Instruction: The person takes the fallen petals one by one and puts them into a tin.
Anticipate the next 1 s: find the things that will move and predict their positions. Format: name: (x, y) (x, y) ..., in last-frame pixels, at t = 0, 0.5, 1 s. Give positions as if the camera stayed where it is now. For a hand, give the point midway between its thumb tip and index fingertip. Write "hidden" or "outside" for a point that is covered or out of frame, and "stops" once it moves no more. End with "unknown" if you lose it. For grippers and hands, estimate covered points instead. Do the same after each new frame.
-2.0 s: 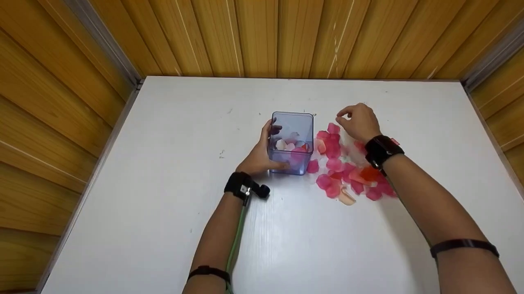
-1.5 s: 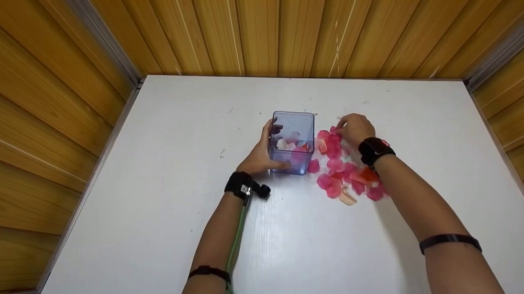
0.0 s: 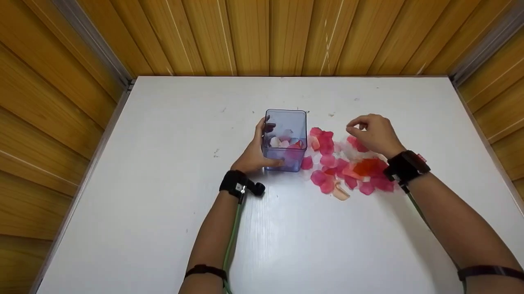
right hand: (351, 130) (367, 149) (367, 151)

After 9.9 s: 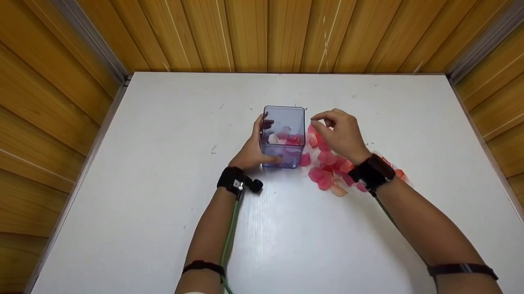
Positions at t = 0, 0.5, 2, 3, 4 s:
white petal: (352, 145) (352, 145) (284, 133) (283, 136) hidden
right hand: (316, 125) (353, 140) (294, 134) (368, 147) (362, 144)

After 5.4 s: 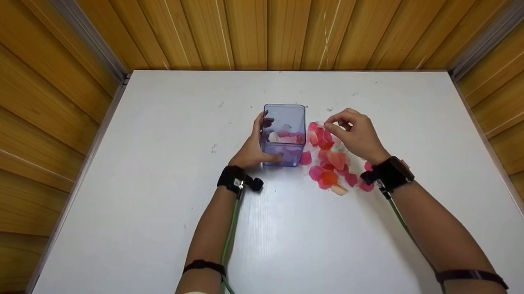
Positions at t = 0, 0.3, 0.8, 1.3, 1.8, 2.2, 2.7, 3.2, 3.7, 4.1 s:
pale pink petal: (323, 128) (311, 127) (311, 124) (314, 126) (285, 112) (284, 133) hidden hidden hidden hidden
red-orange petal: (326, 144) (313, 144) (315, 139) (318, 140) (292, 140) (270, 140) stops
white petal: hidden hidden hidden hidden hidden hidden hidden (377, 154) (378, 144) (345, 126)
right hand: (329, 127) (319, 126) (321, 127) (323, 128) (294, 114) (293, 116) (355, 127) (383, 156) (384, 143) (354, 124)

